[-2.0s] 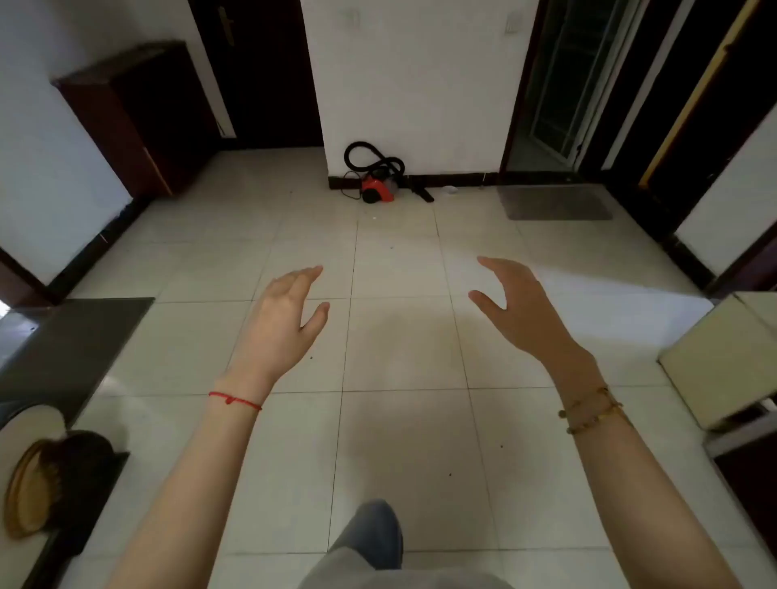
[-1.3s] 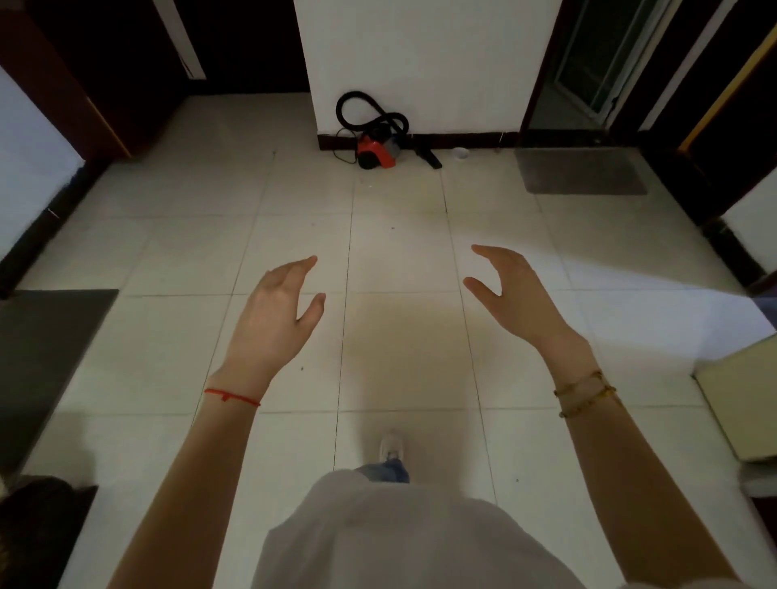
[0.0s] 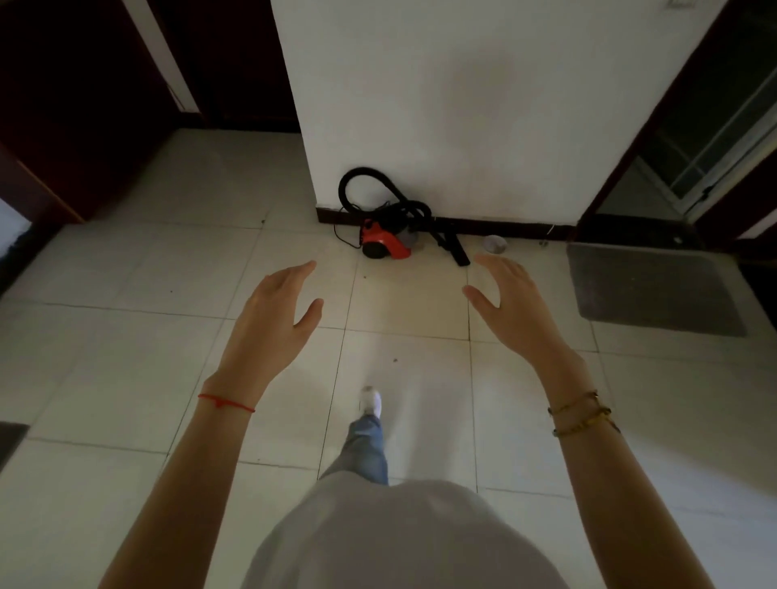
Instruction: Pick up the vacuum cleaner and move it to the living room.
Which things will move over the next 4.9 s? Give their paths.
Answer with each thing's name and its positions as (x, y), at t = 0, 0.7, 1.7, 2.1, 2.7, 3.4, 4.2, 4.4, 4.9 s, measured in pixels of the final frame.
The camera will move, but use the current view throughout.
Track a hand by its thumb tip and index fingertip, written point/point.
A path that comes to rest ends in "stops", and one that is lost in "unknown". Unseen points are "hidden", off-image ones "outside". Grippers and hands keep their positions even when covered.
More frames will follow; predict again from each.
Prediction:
black vacuum hose with wand and floor nozzle: (406, 203) (406, 203) (406, 203) (406, 203) (396, 195) (415, 175) stops
left hand: (319, 300)/(311, 259) (354, 102)/(352, 85) (369, 156)/(368, 148) (368, 200)/(369, 194) (370, 217)/(375, 210) (380, 192)/(386, 187) (389, 222)/(381, 205) (389, 216)/(386, 210) (389, 214)/(388, 208)
right hand: (467, 286)/(477, 253) (433, 110)/(439, 98) (414, 164)/(419, 150) (402, 200)/(409, 186) (394, 199)/(397, 195) (404, 195)/(418, 173) (412, 190)/(418, 181) stops

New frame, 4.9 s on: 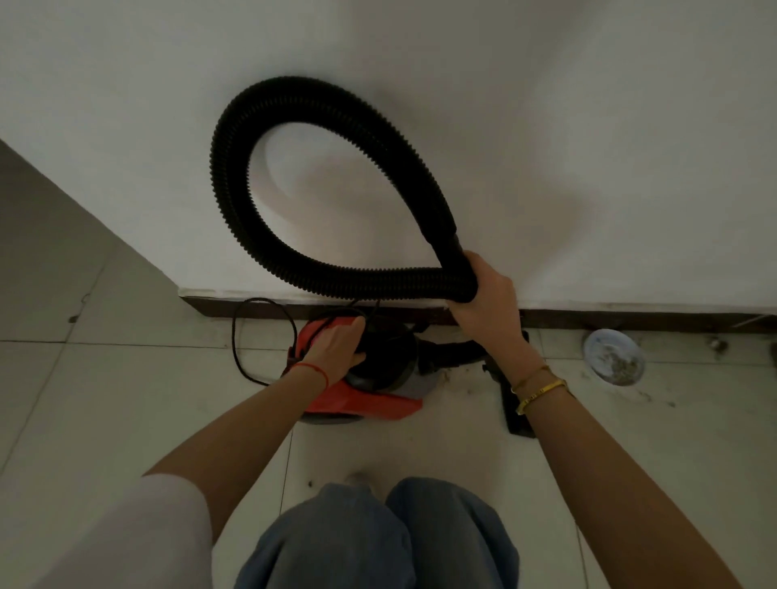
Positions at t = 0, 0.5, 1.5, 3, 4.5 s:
red and black vacuum cleaner: (364, 370) (344, 361) hidden hidden hidden
black vacuum hose with wand and floor nozzle: (446, 244) outside hidden hidden hidden
black power plug with cord: (420, 327) (495, 243) hidden hidden hidden
left hand: (365, 351)/(361, 324) (351, 298)/(349, 243) unknown
right hand: (446, 288)/(455, 254) outside unknown

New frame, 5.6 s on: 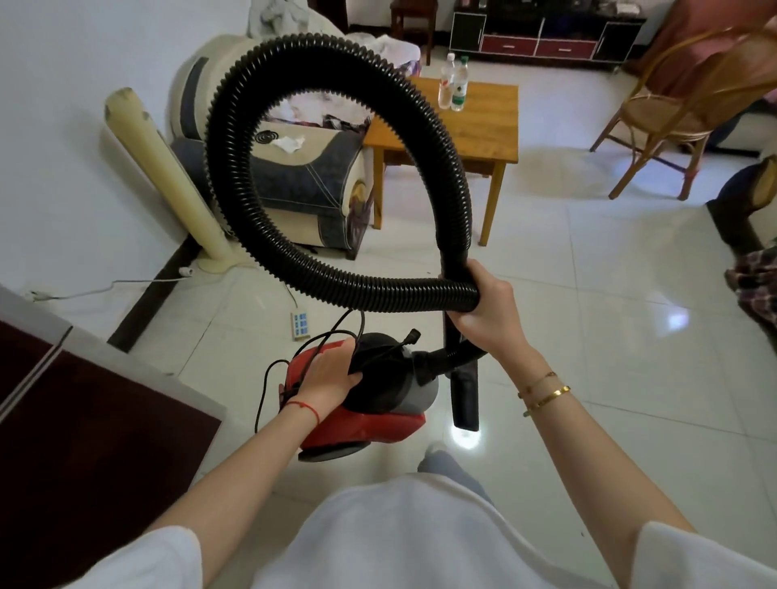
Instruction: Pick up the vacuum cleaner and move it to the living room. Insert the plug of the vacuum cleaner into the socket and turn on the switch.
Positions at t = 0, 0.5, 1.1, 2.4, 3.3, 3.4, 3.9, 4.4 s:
red and black vacuum cleaner: (362, 392) (365, 285) (361, 226) (348, 272) stops
black vacuum hose with wand and floor nozzle: (454, 253) (417, 134) (381, 93) (353, 185) stops
black power plug with cord: (413, 336) (398, 216) (380, 159) (356, 233) (362, 233) (362, 232) (361, 229) (325, 246)
left hand: (355, 368)/(352, 359) (363, 242)/(359, 233) (359, 182)/(354, 176) (346, 248)/(341, 242) (360, 238)/(351, 233) (361, 236)/(356, 234) (355, 233)/(355, 236) (330, 256)/(330, 259)
right hand: (447, 300)/(447, 273) (417, 164)/(416, 148) (387, 113)/(382, 99) (359, 201)/(357, 191) (359, 214)/(363, 186) (360, 216)/(363, 186) (359, 201)/(358, 198) (331, 249)/(337, 251)

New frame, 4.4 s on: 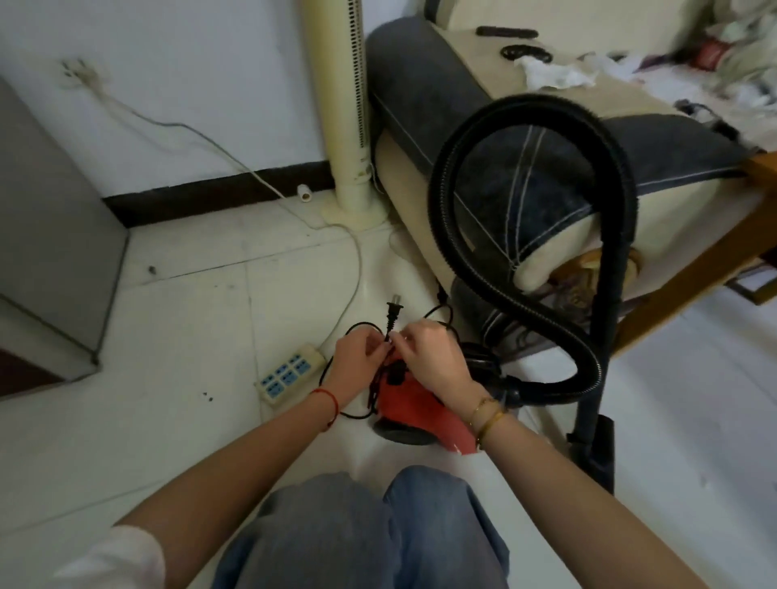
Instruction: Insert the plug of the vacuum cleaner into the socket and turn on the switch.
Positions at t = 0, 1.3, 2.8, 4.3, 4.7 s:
black power plug with cord: (393, 311) (269, 380) (262, 381) (274, 384) (274, 384)
left hand: (386, 342)/(381, 346) (270, 399)/(251, 377) (271, 397)/(254, 382) (392, 379)/(399, 349) (400, 381)/(404, 355)
right hand: (394, 330)/(407, 348) (274, 364)/(279, 366) (266, 364)/(269, 369) (431, 355)/(440, 342) (437, 360)/(444, 353)

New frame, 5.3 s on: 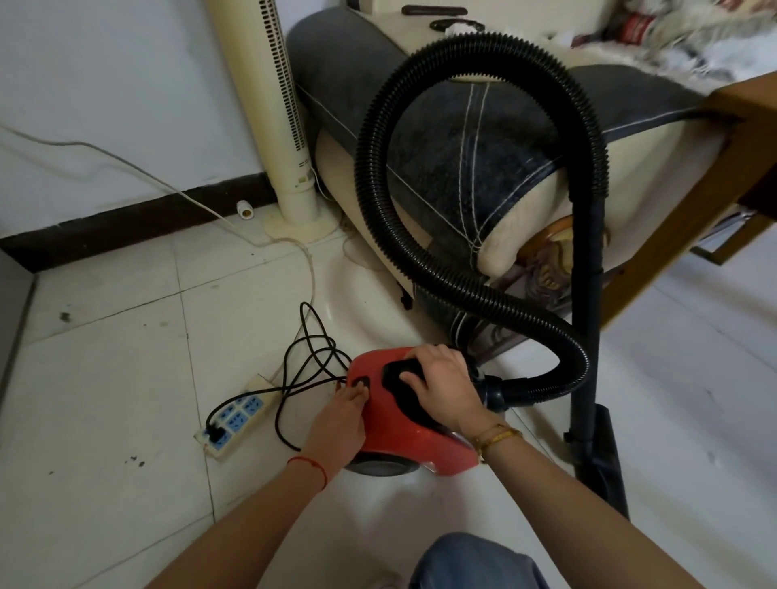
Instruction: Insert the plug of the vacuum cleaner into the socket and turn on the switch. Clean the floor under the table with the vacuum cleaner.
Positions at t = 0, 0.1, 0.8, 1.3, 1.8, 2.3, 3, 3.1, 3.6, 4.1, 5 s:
black vacuum hose with wand and floor nozzle: (589, 209) (589, 209) (589, 216) (557, 250) (556, 275) (596, 298) (627, 374) (619, 375) (641, 377) (664, 380) (776, 427)
left hand: (360, 402)/(367, 373) (367, 404)/(370, 375) (535, 265)/(562, 236) (587, 213)/(605, 207) (591, 156)/(593, 160) (613, 195)/(607, 195) (626, 391)/(644, 359) (618, 398)/(633, 363) (665, 379)/(663, 363) (728, 393)/(725, 366) outside
right hand: (402, 369)/(405, 357) (403, 369)/(408, 351) (612, 276)/(619, 275) (561, 274)/(586, 265) (576, 262)/(586, 260) (595, 280)/(585, 261) (660, 382)/(652, 357) (652, 381)/(646, 361) (676, 393)/(682, 384) (709, 403)/(714, 392) outside

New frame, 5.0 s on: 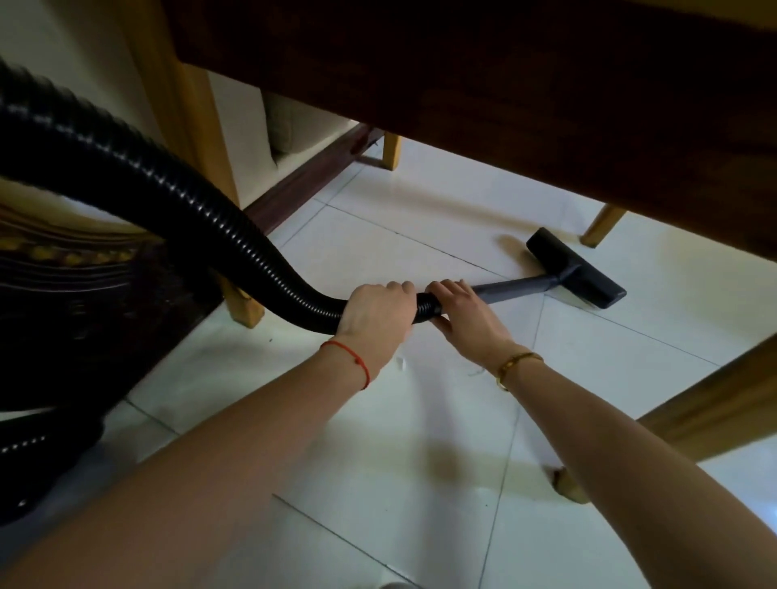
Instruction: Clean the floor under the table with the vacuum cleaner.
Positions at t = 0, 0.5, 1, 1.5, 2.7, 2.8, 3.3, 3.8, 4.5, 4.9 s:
black vacuum hose with wand and floor nozzle: (426, 305) (301, 318) (167, 363) (332, 300) (251, 304) (215, 316) (123, 350) (252, 290) (335, 237) (283, 270)
left hand: (407, 304)/(400, 286) (276, 319)/(264, 289) (126, 362)/(121, 319) (305, 297)/(302, 279) (229, 310)/(224, 289) (184, 327)/(181, 301) (27, 377)/(24, 345) (213, 302)/(199, 283) (313, 249)/(299, 233) (244, 282)/(235, 260)
right hand: (427, 312)/(428, 297) (308, 332)/(302, 317) (138, 392)/(149, 360) (319, 318)/(322, 294) (252, 323)/(250, 297) (219, 334)/(212, 302) (141, 357)/(148, 326) (264, 300)/(266, 287) (344, 249)/(343, 229) (297, 284)/(302, 260)

